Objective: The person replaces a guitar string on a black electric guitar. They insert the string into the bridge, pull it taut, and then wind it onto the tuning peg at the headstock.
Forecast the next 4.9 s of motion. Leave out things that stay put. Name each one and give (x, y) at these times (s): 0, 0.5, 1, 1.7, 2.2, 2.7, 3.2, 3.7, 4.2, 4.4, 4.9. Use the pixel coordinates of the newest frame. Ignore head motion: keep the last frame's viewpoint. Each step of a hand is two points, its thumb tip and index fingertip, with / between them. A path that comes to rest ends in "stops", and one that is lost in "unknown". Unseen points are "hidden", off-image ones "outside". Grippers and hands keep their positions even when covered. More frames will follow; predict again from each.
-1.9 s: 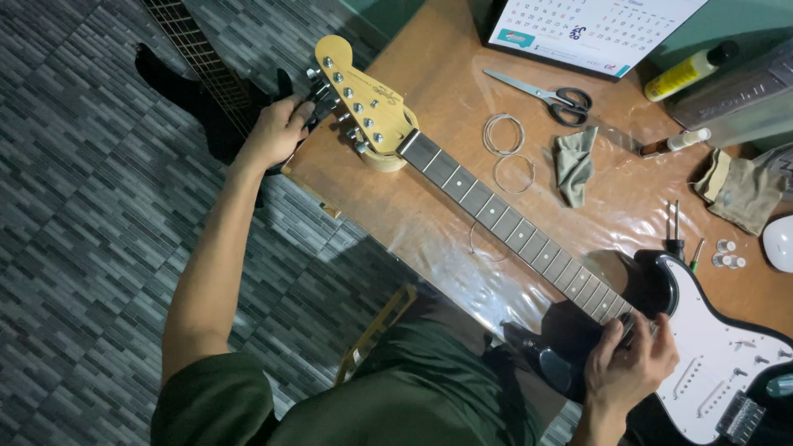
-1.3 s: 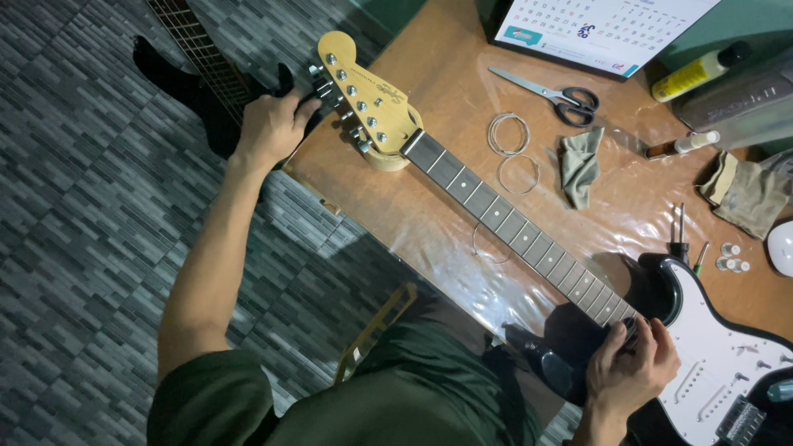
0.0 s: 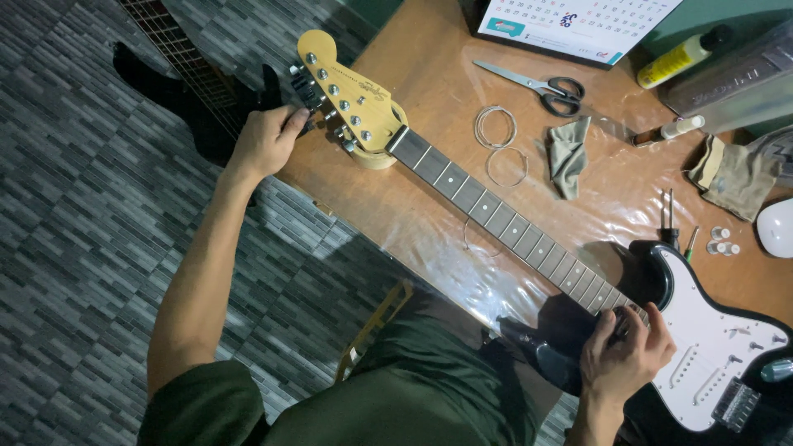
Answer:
black string winder: (309, 109) (284, 98) (283, 89) (286, 87) (287, 88) (294, 99) (291, 99) (298, 111) (303, 113) (287, 124) (296, 116)
left hand: (304, 113)/(297, 136) (278, 85)/(262, 121) (272, 75)/(267, 111) (281, 70)/(269, 110) (281, 71)/(258, 110) (289, 83)/(279, 128) (286, 85)/(265, 124) (285, 95)/(278, 131) (297, 103)/(291, 134) (290, 130)/(284, 147) (292, 113)/(277, 135)

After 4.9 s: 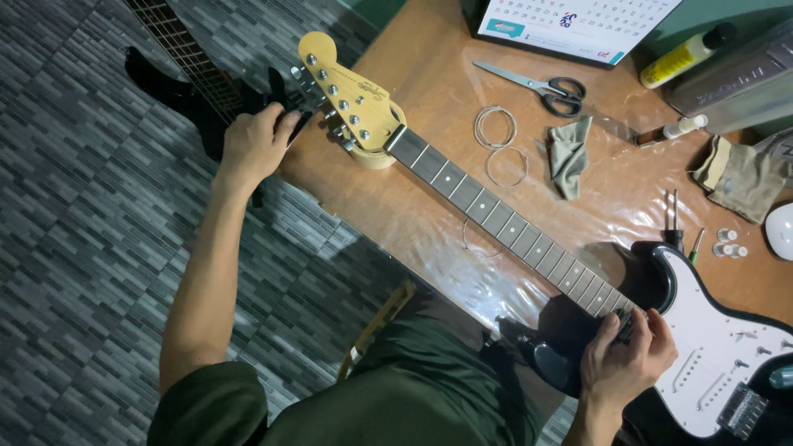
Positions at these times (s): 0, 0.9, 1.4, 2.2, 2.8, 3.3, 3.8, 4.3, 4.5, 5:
black string winder: (297, 116) (321, 84) (322, 92) (257, 35) (242, 31) (587, 298) (627, 196) (616, 181) (616, 195) (616, 195)
guitar string: (483, 237) (483, 237) (483, 237) (483, 237) (483, 237) hidden hidden hidden hidden (478, 260)
left hand: (293, 114)/(279, 135) (315, 61)/(323, 62) (314, 63)/(312, 67) (279, 46)/(264, 69) (274, 34)/(269, 31) (563, 323)/(585, 296) (514, 245)/(516, 209) (515, 245)/(516, 206) (515, 246)/(519, 203) (471, 247)/(480, 241)
right hand: (619, 315)/(636, 308) (617, 312)/(632, 308) (615, 313)/(633, 308) (614, 312)/(632, 307) (618, 312)/(635, 309) (607, 300)/(608, 275) (617, 199)/(635, 193) (615, 188)/(640, 174) (630, 199)/(648, 188) (468, 269)/(473, 258)

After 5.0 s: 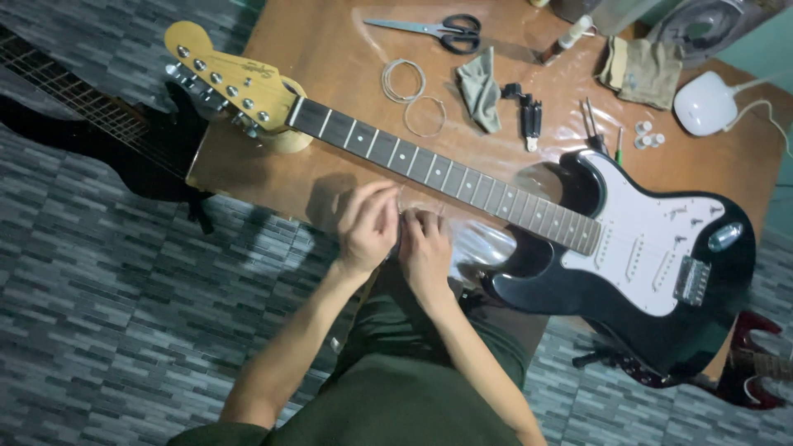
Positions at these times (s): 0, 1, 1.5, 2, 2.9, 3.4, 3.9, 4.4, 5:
guitar string: (411, 213) (417, 280) (454, 341) (460, 338) (444, 333) (452, 335) (464, 336) (457, 327) (458, 348)
left hand: (393, 199)/(399, 191) (423, 279)/(424, 274) (445, 363)/(454, 354) (458, 359)/(454, 366) (382, 281)/(379, 317) (441, 326)/(439, 344) (455, 346)/(461, 349) (431, 323)/(437, 316) (461, 358)/(463, 361)
right hand: (406, 225)/(407, 213) (439, 293)/(447, 273) (486, 349)/(479, 338) (484, 362)/(475, 351) (513, 337)/(504, 327) (499, 386)/(529, 349) (517, 346)/(492, 339) (498, 339)/(491, 327) (477, 368)/(496, 348)

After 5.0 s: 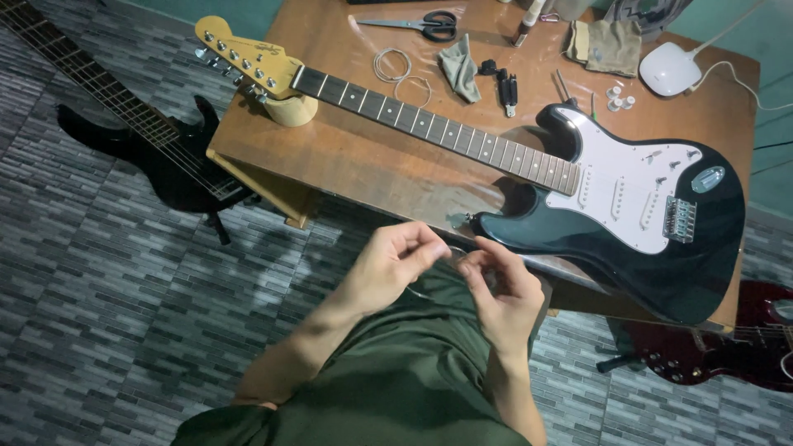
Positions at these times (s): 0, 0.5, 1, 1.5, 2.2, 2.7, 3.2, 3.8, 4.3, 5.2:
left hand: (444, 246)/(447, 253) (438, 247)/(440, 261) (439, 248)/(442, 262) (440, 251)/(440, 267) (439, 256)/(443, 262) (441, 254)/(446, 257) (433, 242)/(446, 237) (439, 245)/(444, 241) (428, 248)/(436, 231) (438, 248)/(458, 237)
right hand: (462, 263)/(477, 238) (470, 272)/(461, 274) (468, 264)/(466, 254) (480, 265)/(471, 263) (457, 265)/(463, 265) (460, 252)/(458, 247) (465, 255)/(467, 250) (479, 247)/(474, 245) (495, 241)/(492, 233) (459, 253)/(453, 246)

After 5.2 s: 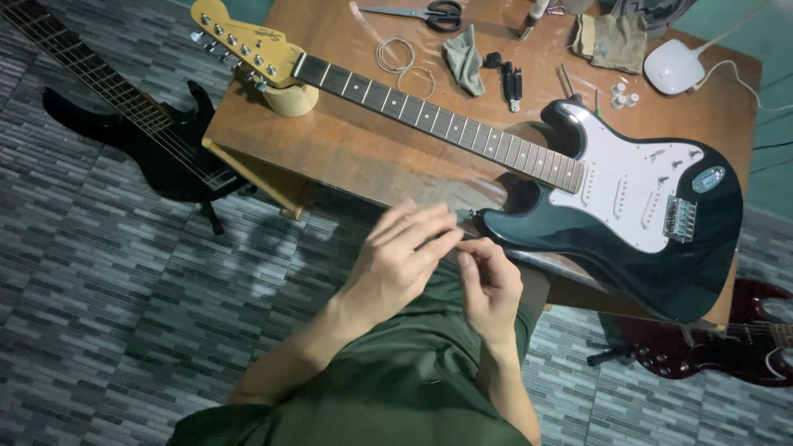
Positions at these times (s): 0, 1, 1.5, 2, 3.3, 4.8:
guitar string: (454, 254) (449, 259) (433, 250) (389, 295) (378, 278) (502, 277)
left hand: (442, 243)/(463, 233) (435, 241)/(437, 240) (402, 217)/(403, 206) (326, 199)/(342, 198) (447, 269)/(444, 257) (496, 281)/(485, 289)
right hand: (462, 248)/(456, 242) (475, 259)/(475, 254) (476, 254)/(465, 248) (459, 272)/(452, 285) (511, 230)/(498, 211) (520, 289)/(514, 276)

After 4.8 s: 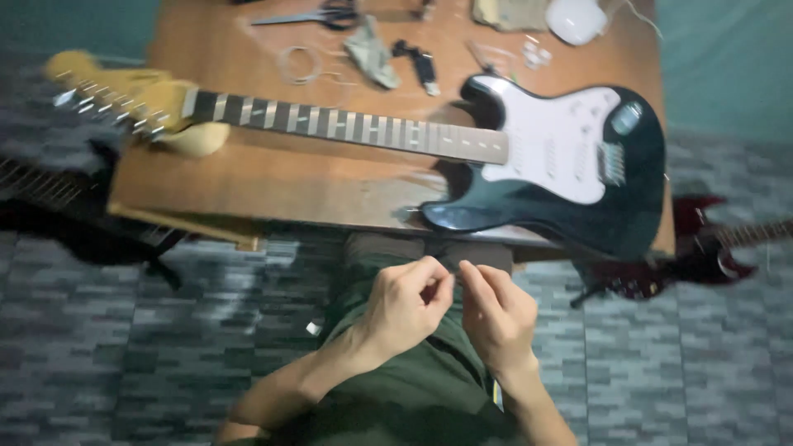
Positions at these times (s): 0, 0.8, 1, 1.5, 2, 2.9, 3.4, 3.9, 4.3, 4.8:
guitar string: (454, 273) (617, 219) (701, 230) (636, 187) (645, 155) (635, 158) (632, 162) (631, 153) (640, 146) (629, 159)
left hand: (448, 278)/(439, 289) (613, 210)/(604, 219) (694, 209)/(689, 215) (626, 185)/(625, 202) (610, 196)/(613, 200) (598, 192)/(602, 195) (595, 193)/(601, 194) (596, 192)/(600, 195) (609, 150)/(609, 145) (599, 156)/(611, 149)
right hand: (474, 279)/(464, 268) (618, 232)/(621, 218) (704, 246)/(703, 243) (658, 196)/(650, 184) (649, 165)/(642, 167) (641, 170)/(636, 173) (640, 171)/(635, 173) (642, 168)/(633, 155) (633, 173)/(626, 162) (638, 166)/(629, 160)

